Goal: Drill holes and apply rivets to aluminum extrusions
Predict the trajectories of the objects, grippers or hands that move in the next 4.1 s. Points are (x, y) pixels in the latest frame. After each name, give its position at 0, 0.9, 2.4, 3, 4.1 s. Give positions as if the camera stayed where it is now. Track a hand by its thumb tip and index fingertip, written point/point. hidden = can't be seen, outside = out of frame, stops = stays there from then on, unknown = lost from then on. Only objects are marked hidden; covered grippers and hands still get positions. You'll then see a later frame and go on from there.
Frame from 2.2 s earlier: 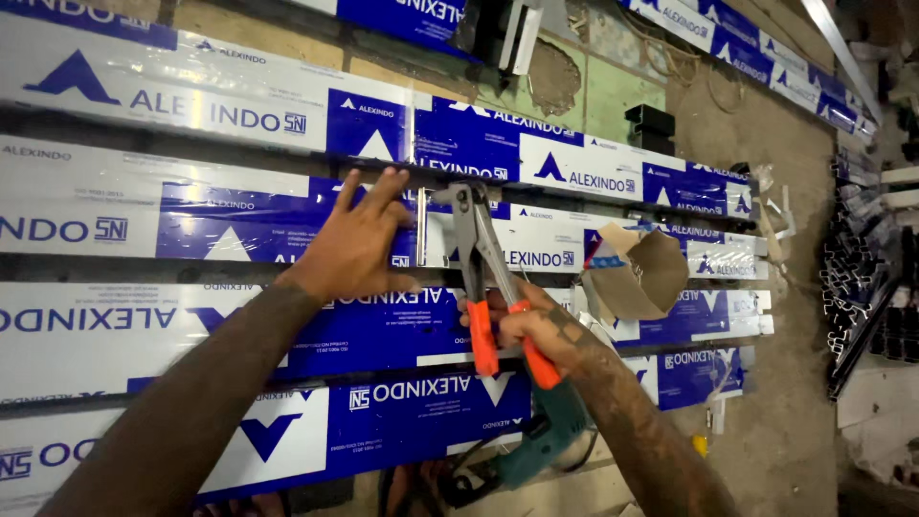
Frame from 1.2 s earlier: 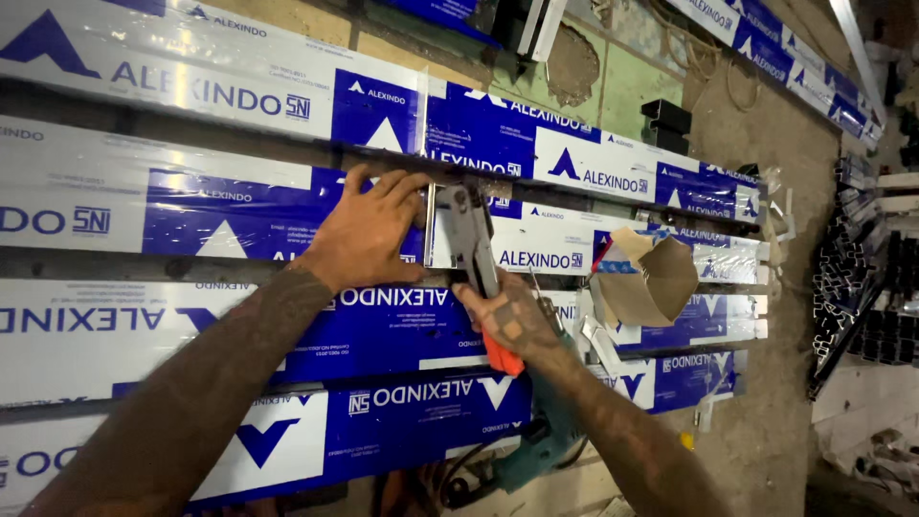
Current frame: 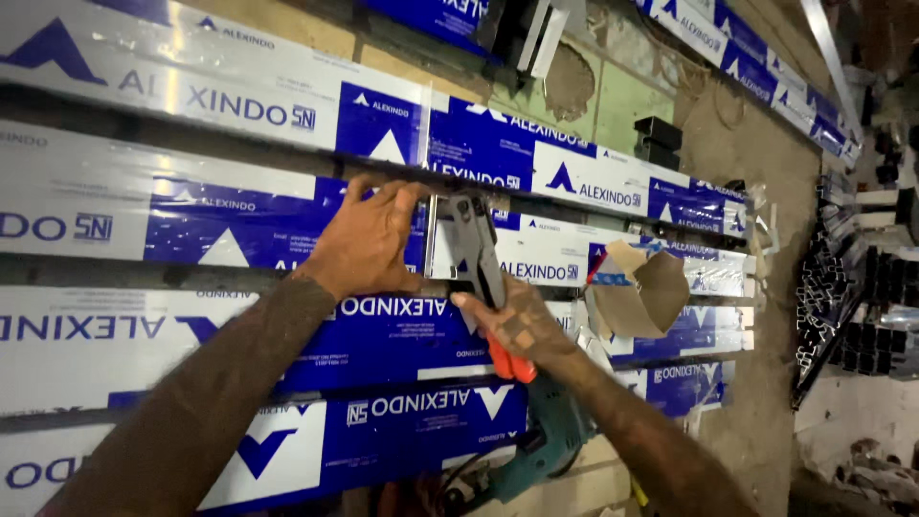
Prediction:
hand riveter with orange handles: (481, 267) (478, 278) (475, 279) (579, 228) (592, 238)
left hand: (426, 294)/(424, 203) (423, 298)/(422, 206) (422, 296)/(420, 206) (424, 292)/(422, 226) (434, 295)/(417, 230)
right hand: (457, 304)/(477, 310) (450, 328)/(469, 322) (460, 339)/(465, 343) (612, 282)/(586, 280) (661, 302)/(614, 294)

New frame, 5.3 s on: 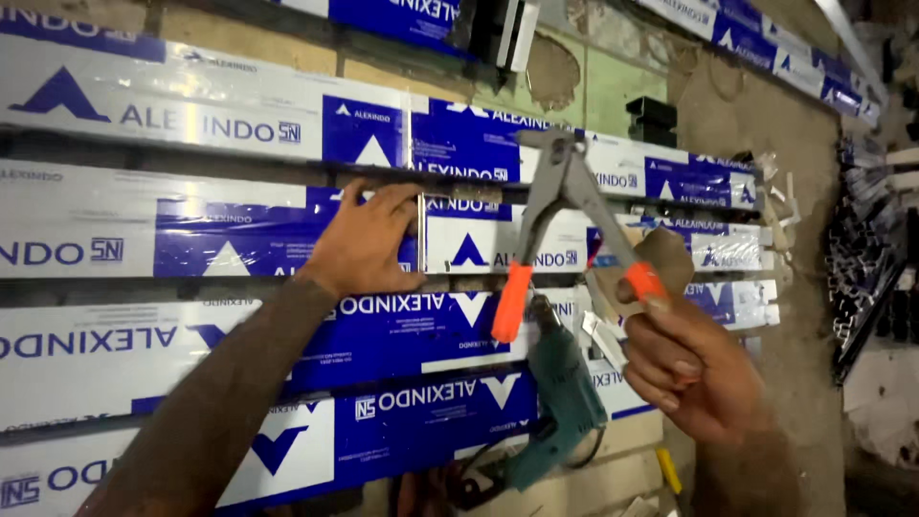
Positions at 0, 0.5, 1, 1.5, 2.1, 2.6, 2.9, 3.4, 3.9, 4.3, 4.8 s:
hand riveter with orange handles: (563, 201) (599, 223) (548, 302) (380, 411) (374, 497) (378, 494) (390, 490) (391, 500) (393, 504) (379, 509) (376, 506)
small blind rivet: hidden hidden hidden hidden hidden (635, 257) (520, 361) (433, 460) (436, 465) (404, 437) (373, 411)
left hand: (426, 283)/(416, 216) (431, 291)/(421, 213) (493, 374)/(477, 304) (387, 444)/(363, 401) outside/(355, 495) outside/(354, 501) outside/(365, 489) outside/(357, 502) outside/(360, 506) outside outside/(327, 503)
right hand: (650, 306)/(621, 307) (669, 347)/(642, 354) (637, 460)/(612, 460) (634, 333)/(634, 314) (638, 266)/(629, 260) (653, 250)/(653, 249) (534, 353)/(533, 348) (418, 450)/(445, 443) (419, 451)/(445, 442) (395, 498)/(405, 469) (407, 505)/(398, 380)

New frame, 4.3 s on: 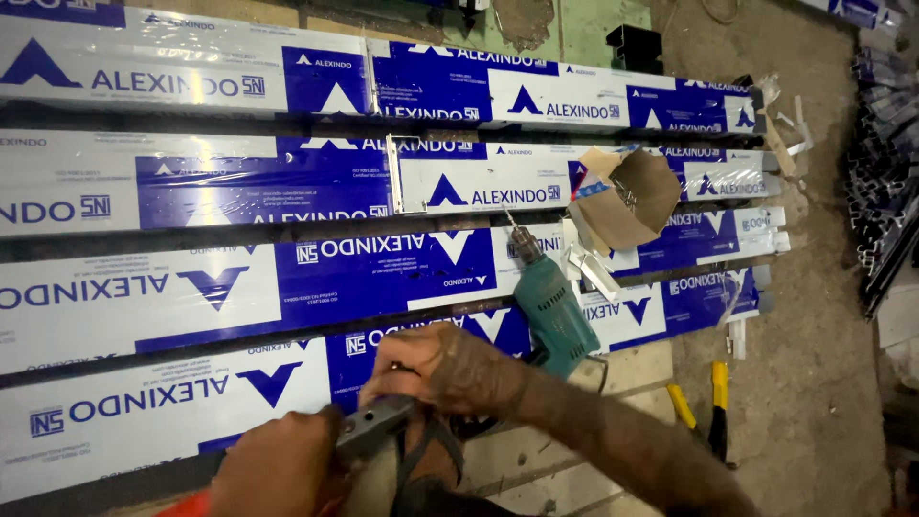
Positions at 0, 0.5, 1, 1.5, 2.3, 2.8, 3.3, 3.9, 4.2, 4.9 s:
hand riveter with orange handles: (368, 428) (348, 411) (414, 341) (420, 309) (418, 346) (533, 256) (498, 123) (487, 130) stops
aluminum extrusion with blue and white film: (368, 276) (368, 276) (368, 276) (368, 276) (368, 276) (368, 276) (395, 277) (378, 260) stops
small blind rivet: (380, 356) (357, 342) (395, 266) (424, 223) hidden hidden hidden hidden hidden hidden
left hand: (334, 465)/(329, 447) (329, 449)/(319, 425) (411, 377)/(402, 337) (431, 325)/(421, 313) (339, 302)/(333, 313) (375, 292)/(360, 247) (365, 325)/(365, 239) (368, 306)/(350, 214) (364, 308)/(346, 218) (425, 306)/(403, 219)
right hand: (369, 404)/(380, 381) (368, 397)/(363, 298) (432, 361)/(392, 292) (416, 327)/(372, 314) (509, 353)/(401, 328) (519, 254)/(497, 258) (463, 136)/(502, 95) (392, 206)/(413, 180) (401, 260)/(420, 226) (584, 275)/(605, 252)

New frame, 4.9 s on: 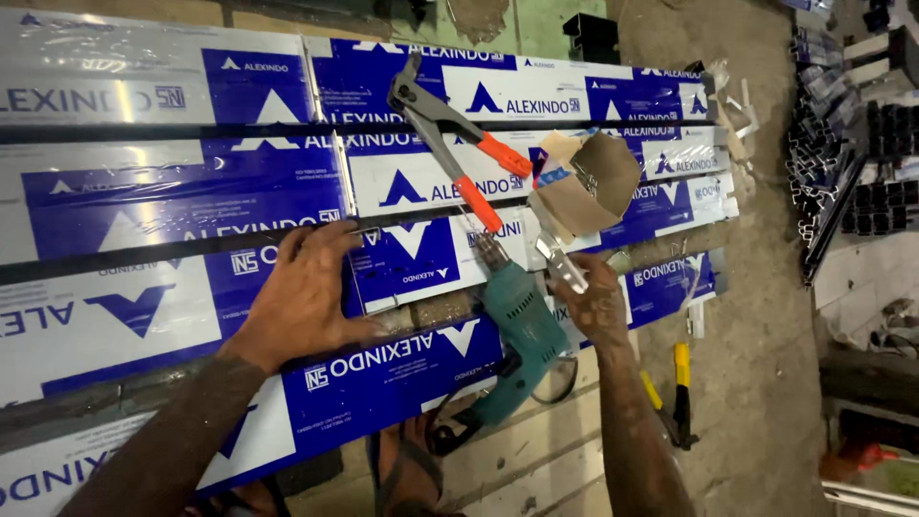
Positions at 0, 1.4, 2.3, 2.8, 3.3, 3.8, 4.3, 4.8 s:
small aluminum angle bracket: (563, 266) (359, 257) (356, 271) stops
left hand: (389, 334)/(358, 242) (373, 319)/(347, 243) (365, 314)/(351, 237) (367, 318)/(369, 252) (364, 316)/(373, 248) (364, 322)/(374, 257) stops
right hand: (552, 281)/(572, 256) (353, 270)/(372, 268) (351, 290)/(364, 279) (352, 292)/(360, 281) (339, 291)/(363, 282) (407, 296)/(417, 273) (511, 325)/(547, 326) (524, 332)/(533, 337)

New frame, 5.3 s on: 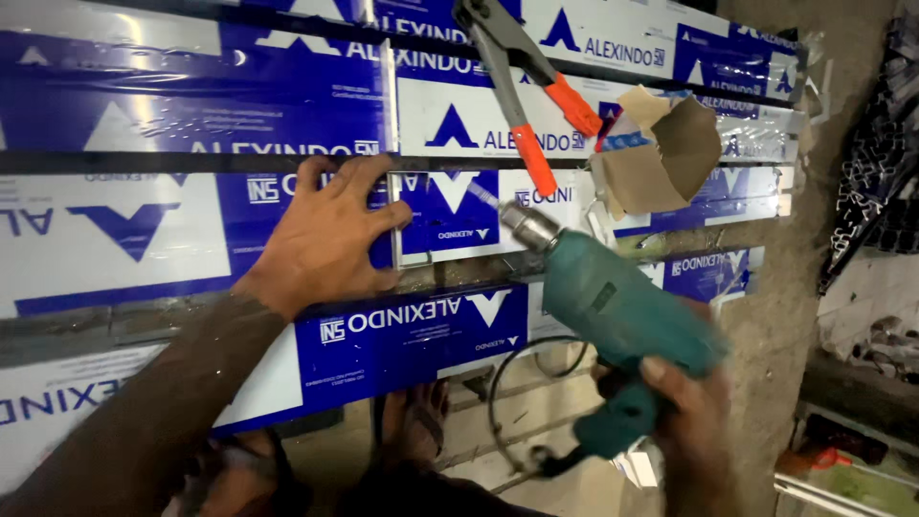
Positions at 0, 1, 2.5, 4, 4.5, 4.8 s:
teal electric drill: (617, 309) (527, 348) (525, 344) (486, 339) stops
small aluminum angle bracket: (395, 223) (392, 225) (395, 240) stops
left hand: (398, 280)/(404, 216) (401, 283)/(407, 211) (380, 226)/(386, 213) (377, 230)/(381, 212) (374, 220)/(388, 209) (378, 236)/(382, 210)
right hand: (648, 365)/(664, 304) (548, 430)/(565, 320) (543, 437)/(554, 308) (535, 419)/(515, 298) (528, 416)/(518, 301) (529, 419)/(511, 295)

